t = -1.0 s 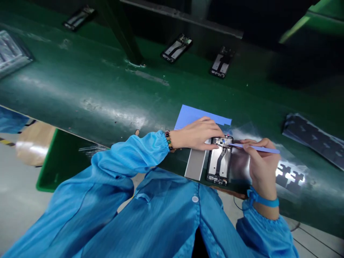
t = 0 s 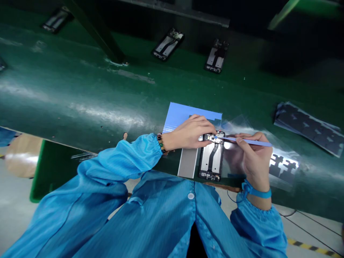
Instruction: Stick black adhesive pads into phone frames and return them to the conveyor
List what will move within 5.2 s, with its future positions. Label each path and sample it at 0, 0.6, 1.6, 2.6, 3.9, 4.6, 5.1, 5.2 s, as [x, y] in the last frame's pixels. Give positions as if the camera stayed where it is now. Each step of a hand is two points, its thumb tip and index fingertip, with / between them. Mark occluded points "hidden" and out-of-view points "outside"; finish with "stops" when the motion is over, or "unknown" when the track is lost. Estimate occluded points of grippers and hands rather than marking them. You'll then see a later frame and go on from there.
blue tweezers: [246, 141] [244, 142] [303, 174] [255, 164] [240, 159] [230, 156] [211, 148] [211, 148]
black adhesive pad: [262, 160] [262, 160] [262, 160] [226, 148] [215, 147] stops
left hand: [211, 141]/[216, 135] [211, 142]/[214, 136] [230, 163]/[229, 159] [211, 143]/[217, 133] [210, 142]/[214, 138] [188, 151]/[189, 148] [186, 151]/[185, 148] [187, 151]/[185, 147]
right hand: [236, 138]/[247, 142] [233, 139]/[243, 143] [289, 165]/[300, 173] [247, 156]/[256, 167] [232, 151]/[241, 161] [219, 153]/[228, 157] [199, 146]/[207, 148] [199, 145]/[206, 147]

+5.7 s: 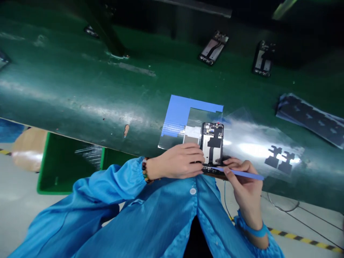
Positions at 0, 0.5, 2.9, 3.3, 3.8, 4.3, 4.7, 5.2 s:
blue tweezers: [239, 173] [234, 174] [269, 178] [268, 159] [186, 142] [193, 141] [245, 137] [242, 135]
black phone frame: [214, 47] [214, 47] [224, 99] [211, 145] [209, 147] stops
left hand: [203, 172]/[200, 168] [205, 174]/[201, 169] [235, 88]/[225, 91] [217, 134]/[222, 122] [195, 123]/[194, 129] [194, 123]/[192, 130] [209, 135]/[217, 126] [209, 132]/[214, 128]
right hand: [225, 167]/[235, 174] [220, 170]/[228, 175] [253, 164]/[267, 174] [260, 152]/[265, 156] [178, 139]/[186, 144] [186, 137]/[196, 143] [232, 132]/[245, 138] [230, 131]/[241, 137]

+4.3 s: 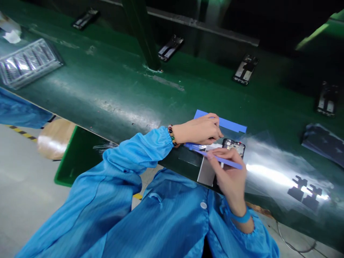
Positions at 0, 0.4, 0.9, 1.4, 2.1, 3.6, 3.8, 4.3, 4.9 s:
blue tweezers: [218, 158] [271, 162] [266, 159] [302, 175] outside [268, 169] [268, 169] [273, 171] [236, 164]
black adhesive pad: [297, 188] [297, 188] [297, 188] [297, 188] [297, 188] [233, 156] stops
left hand: [215, 139]/[213, 145] [230, 153]/[239, 145] [230, 150]/[235, 147] [228, 152]/[229, 150] [279, 202]/[289, 189] [229, 151]/[238, 145] [230, 152]/[237, 146] [228, 152]/[235, 152] [213, 146]/[209, 138]
right hand: [211, 154]/[220, 160] [256, 155]/[270, 163] [253, 152]/[264, 161] [288, 166]/[298, 173] [335, 199]/outside [259, 160]/[270, 172] [258, 160]/[269, 171] [264, 161]/[275, 173] [226, 156]/[233, 165]

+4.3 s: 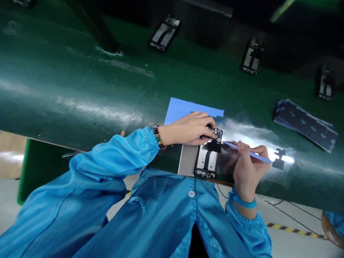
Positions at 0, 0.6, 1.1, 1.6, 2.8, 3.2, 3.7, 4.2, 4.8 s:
blue tweezers: [248, 152] [214, 151] [225, 152] [224, 149] [220, 148] [220, 148] [228, 182] [240, 181] [267, 177]
black phone frame: [208, 153] [208, 153] [208, 153] [208, 153] [208, 153] [208, 153] [208, 153] [208, 153] [238, 162]
black adhesive pad: [214, 142] [214, 142] [213, 142] [213, 142] [213, 142] [213, 142] [213, 142] [213, 142] [226, 144]
left hand: [208, 140]/[215, 138] [193, 135]/[187, 128] [196, 133]/[188, 125] [193, 127]/[194, 126] [189, 145]/[192, 142] [189, 145]/[192, 141] [193, 178]/[193, 177] [193, 177]/[196, 175] [205, 165]/[213, 170]
right hand: [240, 144]/[250, 153] [204, 145]/[212, 152] [213, 148]/[223, 155] [214, 144]/[222, 151] [212, 144]/[218, 148] [210, 143]/[218, 148] [217, 176]/[225, 183] [229, 173]/[237, 179] [259, 166]/[263, 172]

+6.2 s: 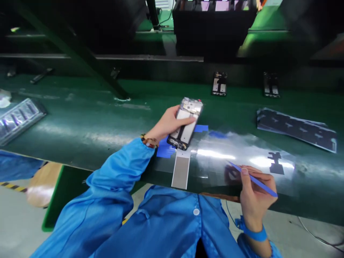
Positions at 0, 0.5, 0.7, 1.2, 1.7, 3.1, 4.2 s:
blue tweezers: [254, 179] [248, 173] [232, 169] [189, 159] [231, 150] [225, 154] [279, 166]
black phone frame: [185, 124] [194, 159] [198, 161] stops
left hand: [196, 119]/[191, 112] [207, 147]/[208, 135] [208, 149]/[206, 138] [192, 141]/[191, 145] [197, 143]/[203, 141] [201, 149]/[205, 144] [199, 150]/[200, 147]
right hand: [242, 169]/[250, 176] [240, 164]/[249, 171] [219, 161]/[230, 167] [180, 156]/[187, 160] [219, 145]/[231, 151] [216, 149]/[227, 157] [278, 158]/[281, 165]

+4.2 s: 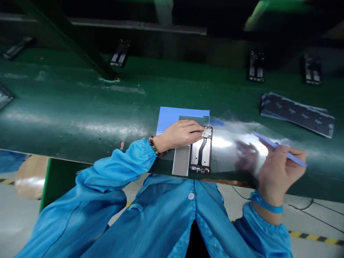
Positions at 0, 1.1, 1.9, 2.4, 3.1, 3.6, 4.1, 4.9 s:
blue tweezers: [282, 151] [309, 158] [235, 144] [233, 144] [251, 151] [211, 149] [202, 145] [221, 184]
black adhesive pad: hidden [265, 147] [206, 140] stops
left hand: [201, 137]/[201, 135] [234, 149]/[236, 141] [201, 137]/[207, 127] [198, 136]/[208, 127] [198, 137]/[211, 133] [178, 150]/[179, 146] [179, 149]/[179, 146] [189, 173]/[191, 173]
right hand: [283, 144]/[282, 151] [293, 151]/[310, 160] [225, 138]/[237, 145] [222, 138]/[233, 145] [240, 143]/[251, 149] [201, 146]/[211, 151] [195, 142]/[205, 146] [211, 175]/[220, 184]

